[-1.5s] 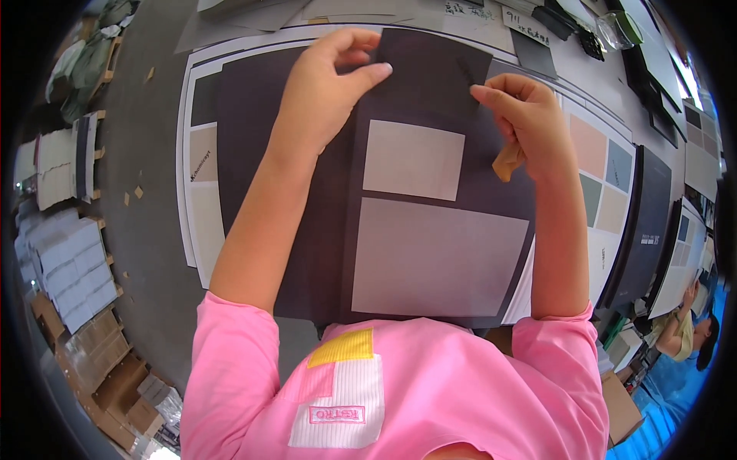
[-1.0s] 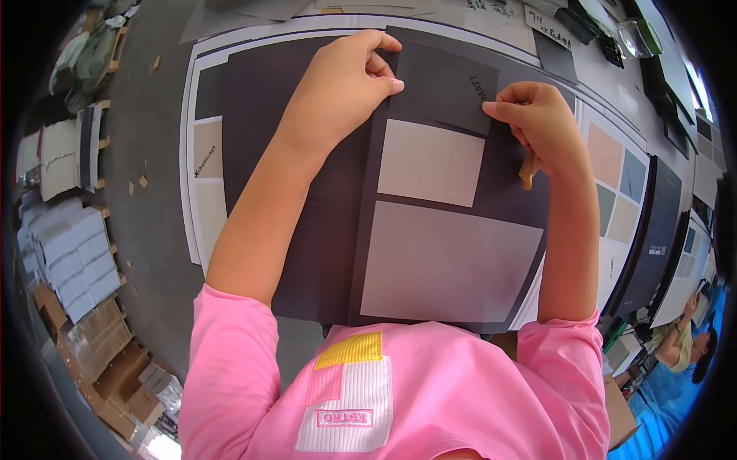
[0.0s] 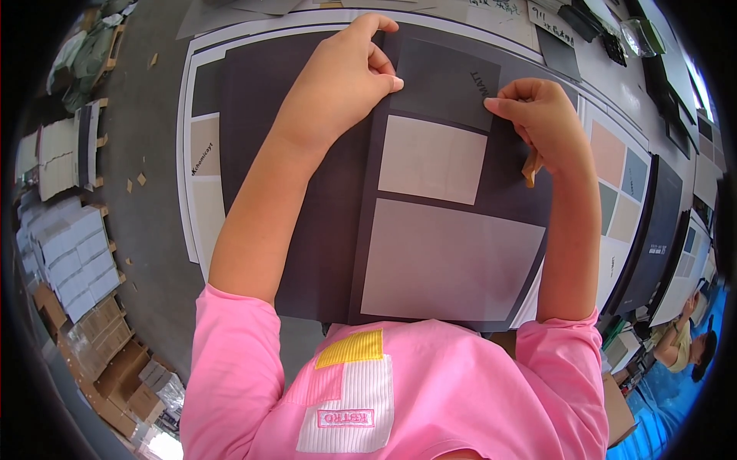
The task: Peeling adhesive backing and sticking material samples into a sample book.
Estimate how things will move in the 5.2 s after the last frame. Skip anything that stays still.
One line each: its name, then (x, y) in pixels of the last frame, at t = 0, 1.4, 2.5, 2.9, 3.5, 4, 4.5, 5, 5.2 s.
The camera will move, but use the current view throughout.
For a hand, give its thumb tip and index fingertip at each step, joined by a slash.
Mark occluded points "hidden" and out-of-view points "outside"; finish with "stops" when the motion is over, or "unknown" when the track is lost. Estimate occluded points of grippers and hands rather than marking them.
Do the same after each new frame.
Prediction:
dark gray sample marked MATT: (446, 84) (444, 83) (444, 84) (442, 85) (430, 86) (436, 78) stops
light beige sample: hidden hidden hidden hidden outside outside (511, 233) (516, 276) (523, 281)
bunch of brown backing paper: (532, 166) (526, 171) (525, 172) (559, 175) hidden hidden (556, 288) (531, 323) hidden
left hand: (396, 81)/(393, 37) (394, 83)/(391, 31) (395, 82)/(392, 30) (370, 65)/outside (501, 147)/(494, 74) (501, 148)/(517, 96) (518, 279)/(534, 154) (529, 311)/(549, 219) (524, 313)/(555, 232)
right hand: (492, 100)/(501, 109) (486, 102)/(498, 109) (485, 105)/(497, 114) (511, 109)/(536, 118) outside outside (554, 240)/(563, 224) (533, 278)/(529, 277) (533, 282)/(532, 280)

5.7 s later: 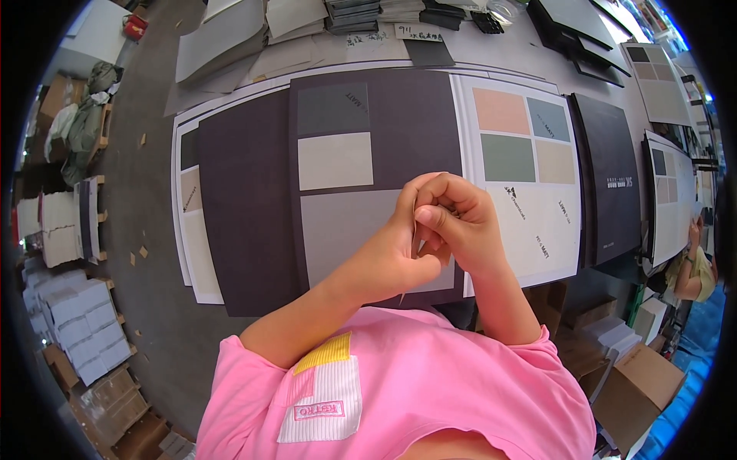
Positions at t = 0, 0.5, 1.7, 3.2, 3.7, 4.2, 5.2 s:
light beige sample: (415, 232) (402, 209) (434, 188) (416, 160) (416, 160) stops
bunch of brown backing paper: hidden hidden (493, 202) (486, 199) (485, 200) (483, 205) (526, 63)
left hand: (436, 259)/(443, 180) (403, 227)/(406, 155) (385, 195)/(382, 181) (384, 161)/(377, 151) (385, 162)/(380, 150) (382, 163)/(378, 149) (447, 199)/(435, 141)
right hand: (415, 210)/(420, 208) (418, 217)/(414, 215) (538, 174)/(529, 177) (449, 165)/(460, 169) (451, 163)/(460, 169) (451, 162)/(459, 168) (467, 30)/outside

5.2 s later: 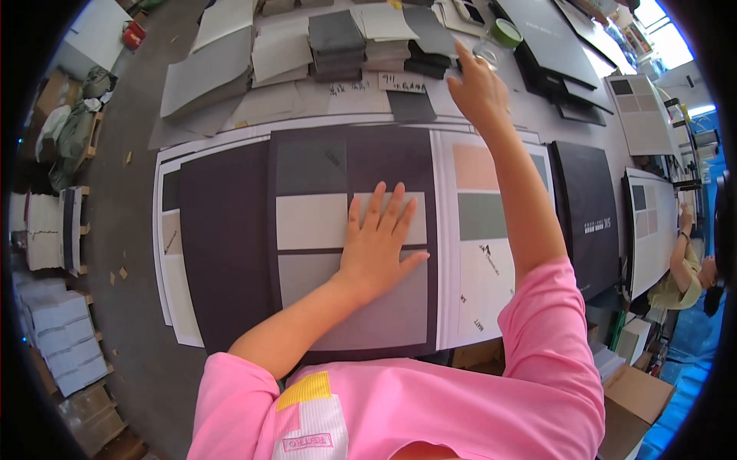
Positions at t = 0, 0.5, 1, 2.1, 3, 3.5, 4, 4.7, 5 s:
plain dark gray sample: (428, 30) (429, 20) (373, 254) (391, 325) (420, 322) (411, 237) (393, 159) (385, 161) (385, 162)
bunch of brown backing paper: (508, 113) (519, 58) (427, 317) (423, 339) (434, 285) (473, 278) (463, 202) (459, 199) (458, 199)
left hand: (423, 254)/(412, 197) (424, 252)/(410, 198) (404, 270)/(357, 175) (413, 340)/(407, 239) (387, 291)/(417, 280) (372, 226)/(356, 219) (362, 153)/(352, 150) (359, 164)/(350, 159) (358, 164)/(351, 158)
right hand: (450, 77)/(457, 43) (462, 40)/(467, 43) (395, 255)/(402, 251) (395, 281)/(391, 287) (443, 265)/(432, 276) (491, 262)/(463, 222) (433, 163)/(437, 166) (424, 163)/(431, 167) (424, 164)/(431, 168)

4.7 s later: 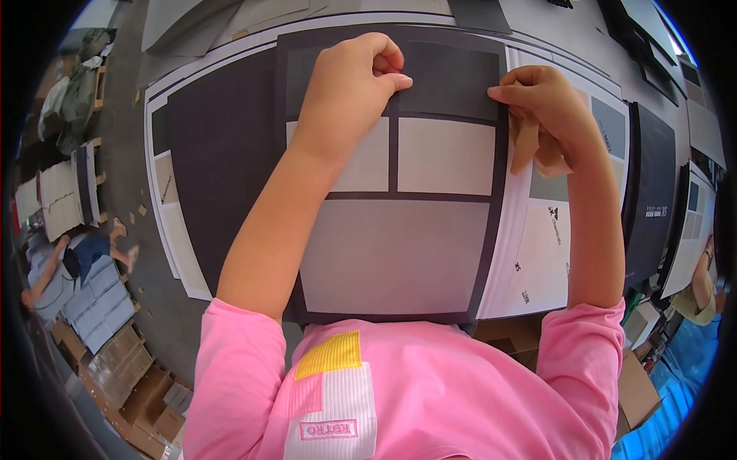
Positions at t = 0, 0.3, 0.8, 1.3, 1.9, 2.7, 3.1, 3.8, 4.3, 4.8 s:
black sample book: (501, 178) (501, 178) (501, 178) (501, 178) (501, 178) (488, 194) (449, 248) (656, 223) (655, 213) (649, 219)
black sample book: (221, 161) (221, 161) (221, 161) (221, 161) (221, 161) (221, 161) (221, 161) (221, 161) (366, 175) (399, 191)
bunch of brown backing paper: (534, 147) (533, 147) (528, 148) (522, 152) (609, 303) hidden hidden hidden hidden hidden
left hand: (407, 81)/(394, 72) (407, 81)/(397, 71) (402, 81)/(395, 73) (406, 86)/(396, 73) (527, 155)/(533, 97) (294, 209)/(257, 172) (264, 208)/(331, 210) (521, 256)/(517, 169) (272, 245)/(233, 218) (342, 276)/(319, 237)
right hand: (495, 91)/(503, 98) (495, 93)/(502, 100) (493, 95)/(499, 98) (488, 95)/(495, 94) (638, 306)/(633, 308) (582, 282)/(574, 274) (422, 353)/(454, 317) (634, 306)/(645, 283) (625, 202)/(624, 171) outside

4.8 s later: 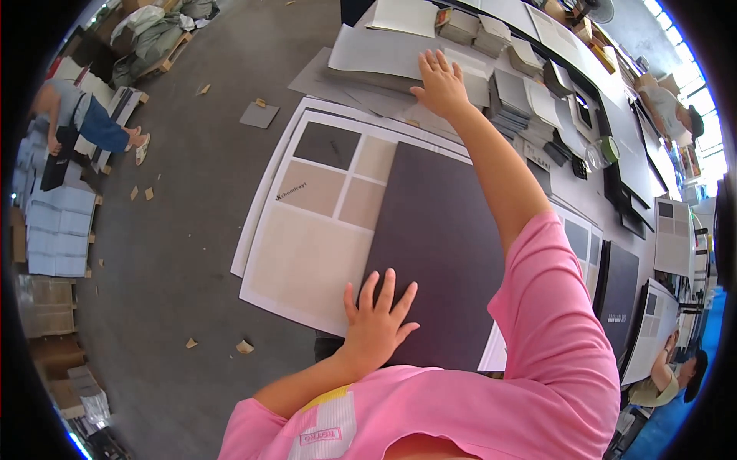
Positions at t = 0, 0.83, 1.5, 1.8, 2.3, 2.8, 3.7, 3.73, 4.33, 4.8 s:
large gray sample sheet: (386, 53) (397, 274) (436, 340) (434, 345) (438, 351) (437, 355) (451, 351) stops
black sample book: (478, 270) (503, 280) stops
left hand: (414, 324)/(415, 288) (456, 326)/(479, 248) (477, 337)/(506, 286) (472, 339)/(503, 286) (477, 347)/(503, 286) (470, 349)/(499, 288) (474, 333)/(517, 299) stops
right hand: (419, 81)/(421, 58) (462, 297)/(448, 287) (486, 314)/(485, 314) (480, 318)/(482, 317) (488, 323)/(485, 319) (490, 325)/(487, 322) (500, 347)/(499, 343) stops

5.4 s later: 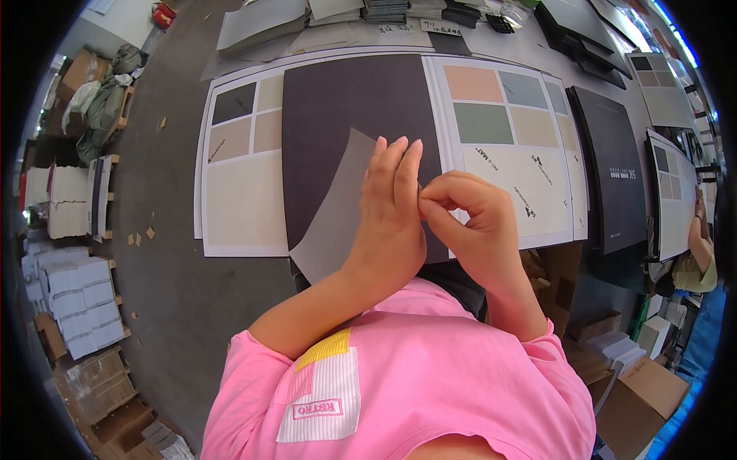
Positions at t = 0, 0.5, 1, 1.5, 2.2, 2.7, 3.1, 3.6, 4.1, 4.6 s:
large gray sample sheet: (342, 222) (383, 208) (476, 249) (506, 259) (511, 216) (376, 188) (357, 202) stops
large brown backing sheet: hidden (430, 183) (497, 185) (520, 237) hidden hidden hidden hidden hidden hidden
left hand: (405, 205)/(419, 146) (408, 185)/(415, 152) (443, 206)/(469, 178) (511, 198)/(516, 207) (441, 146)/(435, 146) (302, 204)/(292, 189) (300, 221)/(290, 211) stops
right hand: (427, 207)/(425, 206) (442, 186)/(437, 187) (541, 193)/(532, 204) (562, 277)/(555, 280) (565, 291)/(542, 267) (464, 190)/(470, 192) (436, 200)/(445, 197) stops

